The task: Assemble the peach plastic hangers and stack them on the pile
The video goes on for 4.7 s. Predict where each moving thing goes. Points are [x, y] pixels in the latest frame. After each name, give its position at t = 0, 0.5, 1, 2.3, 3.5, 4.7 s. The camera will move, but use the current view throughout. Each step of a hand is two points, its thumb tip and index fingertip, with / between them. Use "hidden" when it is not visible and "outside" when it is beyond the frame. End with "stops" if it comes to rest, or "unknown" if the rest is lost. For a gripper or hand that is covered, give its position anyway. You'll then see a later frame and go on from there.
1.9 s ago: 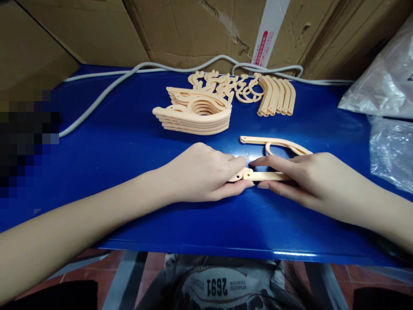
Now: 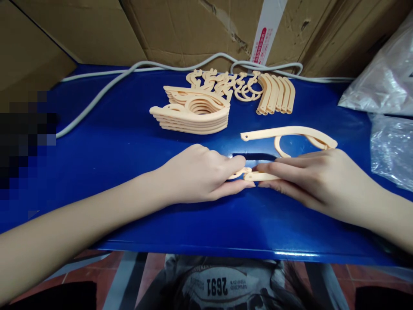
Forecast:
peach plastic folding hanger frame: [301, 130] [294, 141] [292, 144] [291, 138] [289, 147] [299, 130]
peach plastic hanger hook: [237, 174] [241, 178] [236, 179] [239, 178] [236, 184] [238, 178]
right hand: [267, 181]/[258, 175] [264, 185]/[256, 181] [263, 185]/[257, 183] [262, 184]/[258, 181] [262, 190]/[255, 187] [268, 182]/[250, 171]

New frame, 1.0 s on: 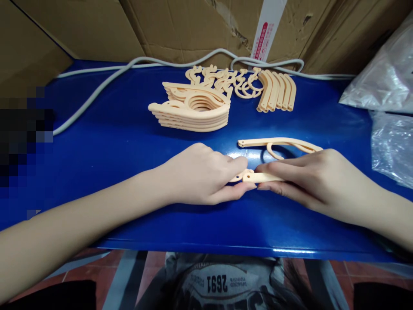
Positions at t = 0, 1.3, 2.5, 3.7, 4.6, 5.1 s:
peach plastic folding hanger frame: [294, 142] [293, 136] [291, 145] [302, 127] [300, 134] [305, 126]
left hand: [252, 181]/[226, 180] [249, 181]/[232, 174] [252, 185]/[229, 181] [255, 182]/[232, 177] [255, 175]/[234, 172] [249, 178]/[226, 177]
right hand: [264, 183]/[258, 181] [264, 182]/[259, 179] [263, 188]/[256, 185] [270, 180]/[252, 169] [269, 178]/[257, 171] [270, 179]/[256, 168]

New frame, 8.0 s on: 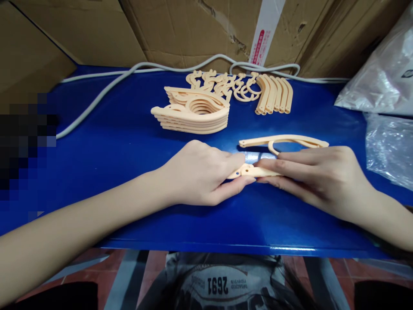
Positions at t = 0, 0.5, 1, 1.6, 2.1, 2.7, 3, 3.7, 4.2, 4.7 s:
peach plastic folding hanger frame: [297, 138] [299, 127] [303, 125] [302, 126] [295, 142] [293, 144] [299, 133] [295, 138] stops
peach plastic hanger hook: [236, 173] [237, 171] [239, 171] [244, 174] [245, 178] [237, 179] [238, 177] [243, 178] stops
left hand: [250, 174]/[223, 177] [248, 174]/[230, 175] [250, 174]/[229, 172] [251, 175]/[229, 173] [249, 181]/[228, 179] [249, 182]/[230, 178] [247, 180]/[226, 180] [250, 182]/[230, 180] stops
right hand: [267, 175]/[257, 168] [260, 178]/[261, 175] [263, 176]/[260, 170] [264, 177]/[260, 174] [261, 183]/[262, 185] [260, 185]/[262, 188] [261, 182]/[260, 178] [261, 185]/[258, 182] stops

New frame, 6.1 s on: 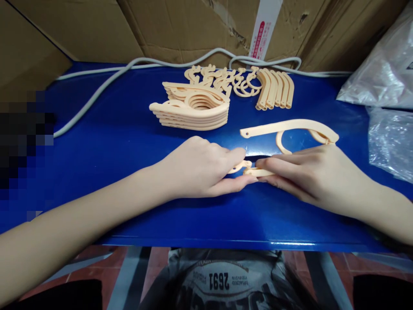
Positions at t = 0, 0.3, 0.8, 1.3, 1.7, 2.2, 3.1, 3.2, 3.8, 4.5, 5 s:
peach plastic folding hanger frame: [303, 123] [303, 124] [301, 125] [304, 124] [296, 127] [295, 129] [291, 131] stops
left hand: [252, 174]/[226, 168] [254, 183]/[225, 173] [252, 178]/[232, 169] [255, 179]/[226, 172] [253, 176]/[223, 172] [249, 175]/[222, 172] [247, 173]/[222, 170] stops
right hand: [264, 176]/[262, 174] [264, 176]/[263, 173] [263, 177]/[260, 173] [263, 176]/[266, 173] [263, 176]/[261, 170] [264, 175]/[261, 171] [260, 174]/[261, 173] [261, 173]/[262, 173] [259, 175]/[257, 170] [262, 170]/[254, 165] [263, 173]/[253, 167]

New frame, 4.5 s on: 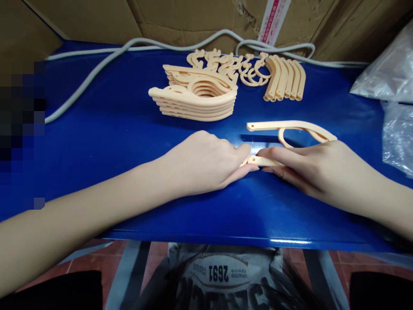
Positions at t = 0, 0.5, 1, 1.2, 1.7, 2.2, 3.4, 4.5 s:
peach plastic folding hanger frame: [305, 125] [306, 127] [307, 124] [305, 126] [298, 129] [295, 131] [294, 131] [331, 151]
peach plastic hanger hook: [245, 161] [251, 161] [248, 166] [247, 166] [248, 167] [249, 169] [249, 169] [254, 191]
left hand: [251, 165]/[229, 160] [255, 167]/[231, 163] [256, 168]/[232, 165] [256, 169]/[231, 166] [245, 168]/[233, 171] [248, 170]/[231, 172] [252, 170]/[230, 173] [255, 189]/[231, 190]
right hand: [271, 165]/[261, 161] [273, 169]/[260, 163] [275, 168]/[258, 162] [273, 168]/[261, 164] [273, 170]/[263, 168] [271, 170]/[260, 164] [270, 171]/[258, 164] [295, 127]/[289, 108]

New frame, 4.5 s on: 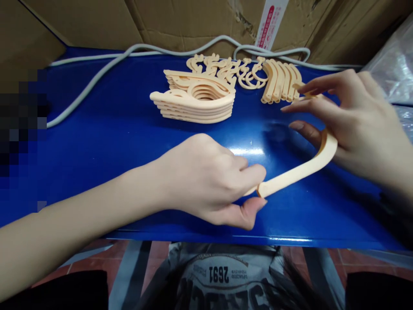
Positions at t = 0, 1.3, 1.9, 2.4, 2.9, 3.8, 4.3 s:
peach plastic folding hanger frame: [325, 151] [304, 137] [297, 138] [292, 138] [286, 134] [283, 136] [282, 142]
peach plastic hanger hook: [252, 190] [229, 176] [229, 163] [232, 158] [243, 138] [256, 142] [256, 147]
left hand: [252, 188]/[229, 190] [243, 156]/[247, 151] [243, 145]/[247, 142] [238, 144]/[244, 143] [237, 150]/[248, 146] [242, 150]/[253, 152] [242, 153]/[248, 158]
right hand: [290, 128]/[284, 110] [285, 148]/[285, 144] [292, 140]/[281, 151] [303, 137]/[278, 151] [301, 139]/[272, 141] [295, 140]/[265, 139] [295, 150]/[261, 140]

